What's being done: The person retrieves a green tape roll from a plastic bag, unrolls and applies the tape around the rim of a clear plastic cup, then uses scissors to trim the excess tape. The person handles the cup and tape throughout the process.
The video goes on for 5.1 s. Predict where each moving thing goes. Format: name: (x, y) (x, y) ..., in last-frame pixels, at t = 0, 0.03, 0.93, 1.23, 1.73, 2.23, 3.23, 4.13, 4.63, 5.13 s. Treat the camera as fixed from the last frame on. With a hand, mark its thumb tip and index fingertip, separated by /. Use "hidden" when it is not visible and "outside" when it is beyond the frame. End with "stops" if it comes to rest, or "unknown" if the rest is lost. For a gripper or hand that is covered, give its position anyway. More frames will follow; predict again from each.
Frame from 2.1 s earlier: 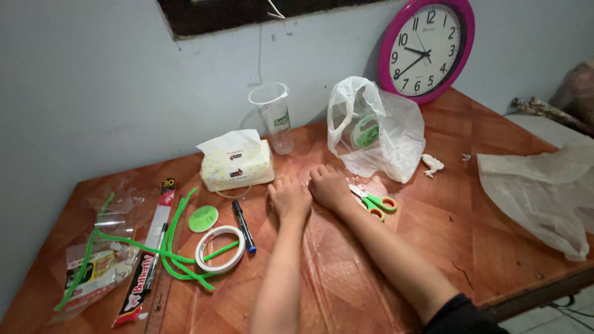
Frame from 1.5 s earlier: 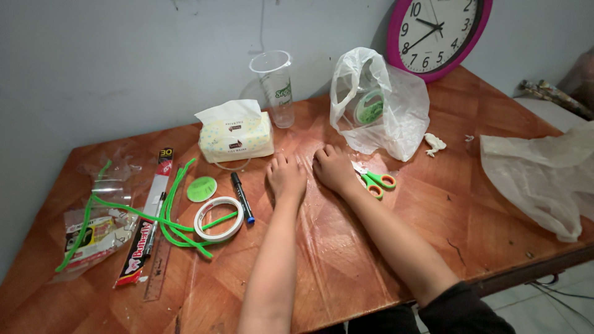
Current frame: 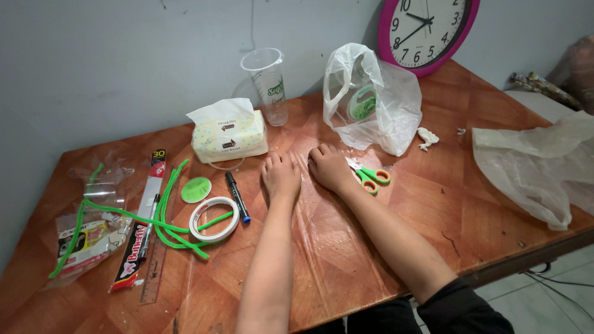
white translucent plastic bag: (374, 98) (374, 98) (372, 90) (374, 86) (374, 86) (371, 90) (378, 84) (372, 86) stops
left hand: (296, 164)/(286, 158) (296, 164)/(286, 158) (332, 100)/(321, 92) (325, 108)/(307, 100) (340, 123)/(325, 105) (343, 129)/(328, 112) (343, 127)/(329, 108) stops
right hand: (310, 160)/(312, 156) (310, 160)/(312, 155) (362, 117)/(364, 113) (361, 121)/(365, 108) (373, 121)/(379, 112) (400, 115)/(406, 101) (420, 87)/(431, 73) (401, 91)/(404, 86) (349, 114)/(362, 102) (341, 111)/(354, 101)

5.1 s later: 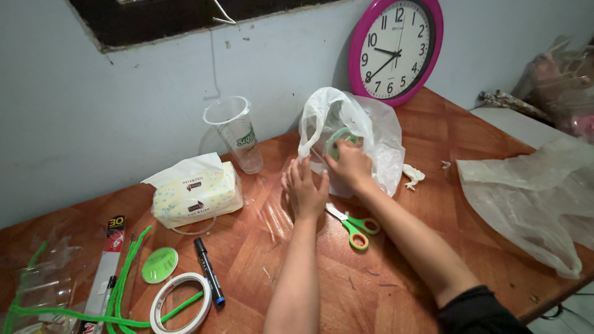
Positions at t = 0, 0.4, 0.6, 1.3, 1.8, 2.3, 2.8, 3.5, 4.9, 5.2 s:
white translucent plastic bag: (353, 136) (351, 134) (352, 131) (353, 139) (351, 152) stops
clear plastic cup with green film lid: (339, 144) (351, 133) (357, 128) (366, 118) (343, 148) (274, 198) (267, 209) (278, 219) (285, 218) (280, 215)
left hand: (325, 172)/(308, 156) (325, 173)/(304, 155) (325, 173)/(305, 155) (326, 175)/(305, 157) (279, 159)/(278, 153) (287, 224)/(245, 183) (285, 229)/(242, 205) (280, 232)/(255, 210) (293, 233)/(261, 210) (289, 230)/(258, 208)
right hand: (324, 157)/(337, 145) (357, 141)/(364, 129) (370, 136)/(373, 122) (397, 136)/(389, 117) (383, 155)/(375, 136) (309, 197)/(299, 191) (307, 206)/(288, 200) (298, 208)/(296, 192) (297, 210)/(301, 200) (307, 223)/(302, 214)

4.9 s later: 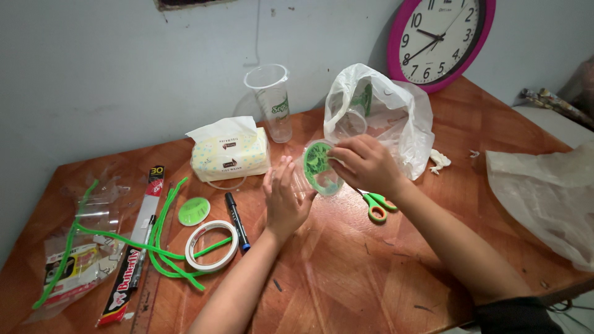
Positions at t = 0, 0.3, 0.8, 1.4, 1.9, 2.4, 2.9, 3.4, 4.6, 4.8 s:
clear plastic cup with green film lid: (314, 173) (309, 170) (309, 167) (317, 166) (324, 165) (321, 168) stops
left hand: (318, 192)/(292, 165) (314, 188)/(290, 162) (312, 185)/(289, 158) (341, 189)/(308, 148) (326, 162)/(322, 137) (318, 161)/(310, 139) (318, 166)/(313, 142) (316, 163)/(311, 139) (315, 162)/(301, 152) (314, 160)/(300, 151)
right hand: (326, 166)/(331, 156) (334, 179)/(330, 171) (335, 183)/(323, 176) (325, 166)/(325, 159) (331, 150)/(330, 144) (318, 157)/(311, 134) (319, 156)/(314, 143) (313, 153)/(312, 146) (315, 141)/(317, 131) (316, 140)/(318, 132)

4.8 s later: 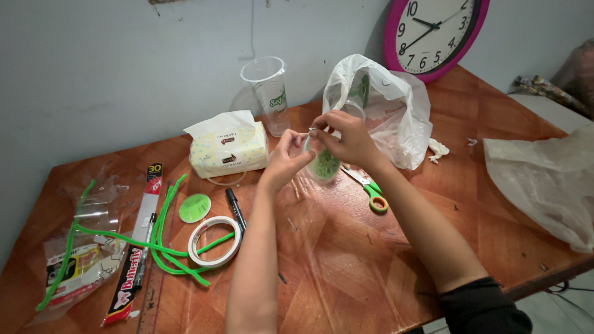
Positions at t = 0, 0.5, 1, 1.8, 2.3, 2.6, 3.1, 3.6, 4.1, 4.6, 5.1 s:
right hand: (315, 134)/(317, 126) (317, 130)/(319, 124) (314, 130)/(320, 126) (320, 146)/(315, 127) (321, 138)/(316, 130) (318, 135)/(317, 127) (314, 132)/(316, 126) (318, 127)/(319, 122) (320, 126)/(323, 120) (323, 125)/(325, 119) (323, 119)/(328, 119)

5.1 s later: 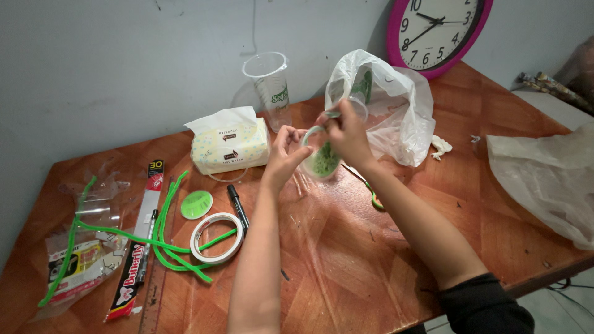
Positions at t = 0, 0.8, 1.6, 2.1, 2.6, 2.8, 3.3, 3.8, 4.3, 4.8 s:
clear plastic cup with green film lid: (317, 158) (313, 153) (319, 150) (324, 150) (325, 151) (327, 150) (324, 153) (324, 153) (323, 152) (321, 149)
left hand: (311, 149)/(297, 141) (308, 146)/(294, 139) (315, 145)/(303, 127) (316, 135)/(311, 124) (315, 132)/(307, 127) (317, 130)/(308, 126) (316, 136)/(311, 128) (315, 135)/(313, 131) (313, 135)/(312, 131) (308, 133)/(304, 128)
right hand: (324, 115)/(330, 115) (332, 109)/(334, 103) (319, 125)/(319, 115) (321, 121)/(321, 114) (321, 125)/(317, 118) (320, 123)/(320, 113) (318, 124)/(319, 118) (319, 123)/(320, 118) (325, 116)/(330, 111) (324, 122)/(324, 106)

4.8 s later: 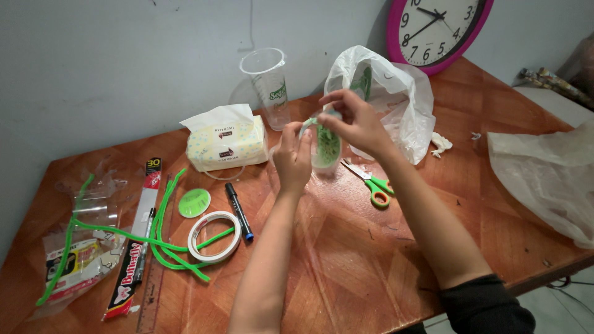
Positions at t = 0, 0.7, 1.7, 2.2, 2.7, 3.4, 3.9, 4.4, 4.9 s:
clear plastic cup with green film lid: (319, 147) (320, 148) (320, 144) (325, 141) (327, 143) (330, 148) (332, 150) (309, 137) (300, 135)
left hand: (307, 131)/(303, 126) (308, 133)/(304, 127) (307, 133)/(305, 120) (319, 131)/(305, 113) (315, 132)/(313, 115) (317, 137)/(314, 119) (318, 137)/(316, 121) (294, 131)/(296, 119) (284, 131)/(280, 116)
right hand: (322, 120)/(322, 104) (326, 113)/(332, 110) (320, 121)/(329, 106) (324, 115)/(328, 106) (319, 121)/(323, 110) (322, 119)/(325, 111) (329, 109)/(336, 104) (336, 112)/(339, 110) (332, 143)/(335, 144)

